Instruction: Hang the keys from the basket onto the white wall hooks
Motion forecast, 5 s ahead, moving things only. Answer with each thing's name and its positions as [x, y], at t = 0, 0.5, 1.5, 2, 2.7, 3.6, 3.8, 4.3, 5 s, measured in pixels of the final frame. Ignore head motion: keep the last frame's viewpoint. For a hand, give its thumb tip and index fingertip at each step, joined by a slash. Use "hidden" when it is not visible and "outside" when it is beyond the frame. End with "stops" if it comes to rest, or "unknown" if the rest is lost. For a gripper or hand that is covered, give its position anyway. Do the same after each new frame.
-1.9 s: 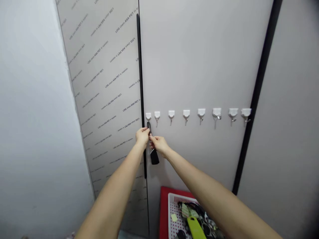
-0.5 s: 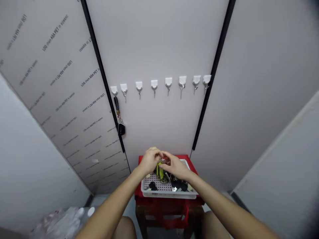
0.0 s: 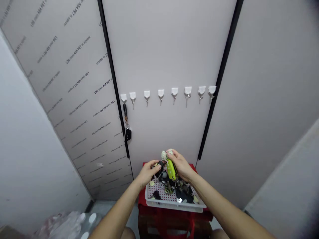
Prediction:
keychain with lime green tag and charms: [169, 168] [164, 167] [148, 155] [138, 141] [138, 133] stops
black-headed keys with metal clip: hidden hidden hidden hidden hidden hidden hidden [165, 178] [159, 159]
left hand: [161, 165]/[161, 163] [159, 159]/[159, 159] [142, 127]/[143, 127] [131, 105]/[129, 99] [129, 98]/[131, 93] [133, 106]/[136, 101] [148, 150]/[153, 145] [164, 175]/[164, 179] [154, 159]/[154, 156]
right hand: [168, 153]/[166, 153] [167, 155]/[165, 149] [147, 141]/[147, 137] [136, 123]/[139, 120] [136, 115]/[139, 114] [144, 132]/[143, 129] [168, 166]/[165, 165] [173, 179]/[167, 177] [164, 157]/[164, 156]

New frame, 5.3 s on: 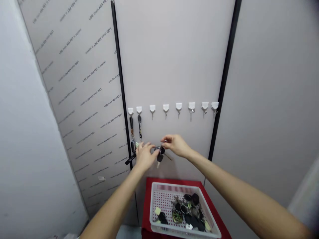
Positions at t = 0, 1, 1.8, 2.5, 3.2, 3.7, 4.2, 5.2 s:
black-headed keys with metal clip: [160, 152] [152, 128] stops
key bunch with brass ornament: [178, 214] [178, 214] [178, 205] [166, 182] [168, 128] stops
small bunch of black-headed keys: hidden hidden hidden [180, 210] [180, 210] [180, 210] [182, 205] [180, 173]
left hand: [159, 152]/[158, 147] [151, 151]/[147, 139] [174, 213]/[174, 208] [165, 178]/[165, 174] [166, 135]/[168, 124] [168, 145]/[170, 135] [179, 211]/[180, 206] [177, 173]/[178, 168]
right hand: [163, 145]/[161, 143] [169, 154]/[166, 152] [195, 199]/[188, 194] [171, 188]/[167, 188] [171, 116]/[170, 118] [175, 124]/[172, 121] [191, 211]/[190, 208] [182, 163]/[183, 165]

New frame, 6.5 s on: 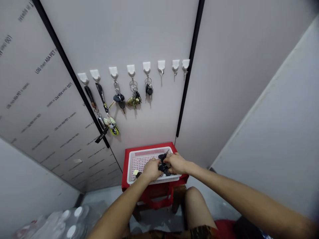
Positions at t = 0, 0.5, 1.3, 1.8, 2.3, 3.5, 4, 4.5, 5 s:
bunch of black-headed keys: [162, 167] [161, 149] [163, 77] [161, 85] stops
bunch of black-headed keys: [162, 157] [162, 157] [162, 157] [162, 157] [163, 160] [173, 86] stops
bunch of black-headed keys: [166, 171] [166, 171] [166, 171] [166, 171] [166, 171] [166, 171] [164, 170] [163, 164] [164, 145]
left hand: [161, 173]/[162, 166] [155, 149]/[156, 148] [162, 91]/[162, 78] [158, 141]/[159, 132] [156, 170]/[156, 164] [174, 105]/[173, 96] [157, 172]/[161, 168] [164, 170]/[164, 168] [166, 150]/[167, 147]
right hand: [169, 170]/[165, 166] [162, 144]/[163, 148] [163, 67]/[163, 71] [168, 115]/[163, 114] [162, 161]/[161, 161] [179, 75]/[176, 78] [167, 175]/[163, 170] [166, 160]/[161, 157] [169, 143]/[169, 146]

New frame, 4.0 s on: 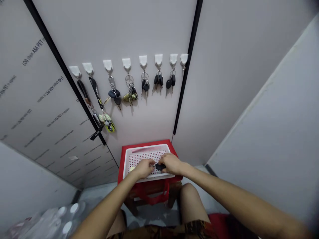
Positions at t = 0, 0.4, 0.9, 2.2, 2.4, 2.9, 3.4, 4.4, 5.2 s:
black car key fob with braided strap: [93, 112] [93, 112] [93, 112] [93, 112] [93, 112] [93, 112] [92, 107] [127, 160] [135, 157]
keychain with lime green tag and charms: [107, 121] [107, 121] [107, 121] [107, 121] [107, 121] [107, 121] [108, 122] [136, 152] [144, 166]
black-headed keys with metal clip: [115, 95] [115, 95] [115, 95] [115, 95] [115, 95] [115, 95] [111, 95] [106, 79] [91, 51]
bunch of black-headed keys: [159, 167] [159, 161] [160, 142] [182, 80] stops
left hand: [153, 169]/[157, 165] [160, 167]/[160, 164] [162, 147]/[164, 144] [152, 121]/[150, 113] [138, 120]/[128, 106] [120, 112]/[95, 87] [101, 109]/[93, 106] [133, 137]/[133, 138] [117, 117]/[118, 115]
right hand: [163, 172]/[159, 167] [163, 157]/[158, 154] [165, 140]/[165, 142] [177, 98]/[174, 92] [152, 119]/[152, 99] [122, 113]/[132, 80] [106, 95]/[110, 90] [103, 71]/[107, 75] [98, 45]/[98, 45]

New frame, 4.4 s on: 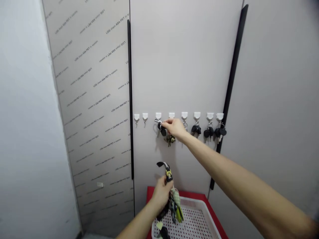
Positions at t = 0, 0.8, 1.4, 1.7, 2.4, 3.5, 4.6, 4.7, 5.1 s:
keychain with lime green tag and charms: [174, 201] [180, 227] stops
black-headed keys with metal clip: [161, 128] [159, 113] [174, 188] [195, 218] [195, 218] hidden hidden hidden hidden
key bunch with brass ornament: [170, 138] [170, 138] [170, 138] [173, 135] [175, 120] hidden hidden hidden hidden
small bunch of black-headed keys: [185, 126] [185, 126] [185, 126] [185, 131] [180, 131] hidden hidden hidden hidden
bunch of black-headed keys: [208, 133] [208, 133] [208, 133] [208, 133] [208, 133] [216, 131] hidden hidden hidden
bunch of black-headed keys: [220, 132] [220, 132] [220, 132] [220, 132] [220, 132] [224, 127] hidden hidden hidden
left hand: [173, 181]/[172, 182] [161, 157]/[161, 155] [157, 152]/[156, 150] [178, 140]/[172, 133] [178, 110]/[177, 107] [200, 132]/[199, 137] [182, 204]/[182, 203] [177, 191]/[178, 196] [173, 151]/[181, 173]
right hand: [161, 123]/[162, 125] [162, 109]/[162, 109] [177, 183]/[173, 186] [185, 141]/[187, 133] [184, 129]/[180, 131] [220, 131]/[220, 127] [200, 202]/[201, 200] unknown

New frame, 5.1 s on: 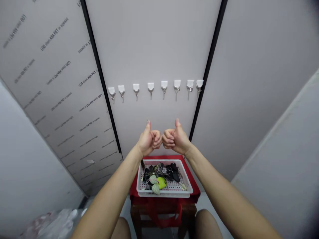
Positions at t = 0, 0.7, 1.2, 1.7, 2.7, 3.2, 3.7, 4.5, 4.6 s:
keychain with lime green tag and charms: [158, 183] [158, 183] [156, 181] [167, 166] [156, 171] [146, 172] [141, 178] [152, 173] [148, 165]
left hand: [149, 121]/[155, 139] [153, 154]/[153, 162] [155, 175]/[154, 175] [167, 179]/[162, 173] [154, 155]/[151, 153] [144, 154]/[142, 151] [144, 160]/[143, 156] [141, 156]/[140, 156] [140, 153]/[140, 156]
right hand: [176, 119]/[173, 138] [159, 151]/[160, 163] [158, 177]/[158, 180] [171, 159]/[170, 161] [159, 161]/[159, 163] [148, 159]/[147, 159] [142, 160]/[139, 169] [147, 166]/[146, 159] [147, 159]/[147, 150]

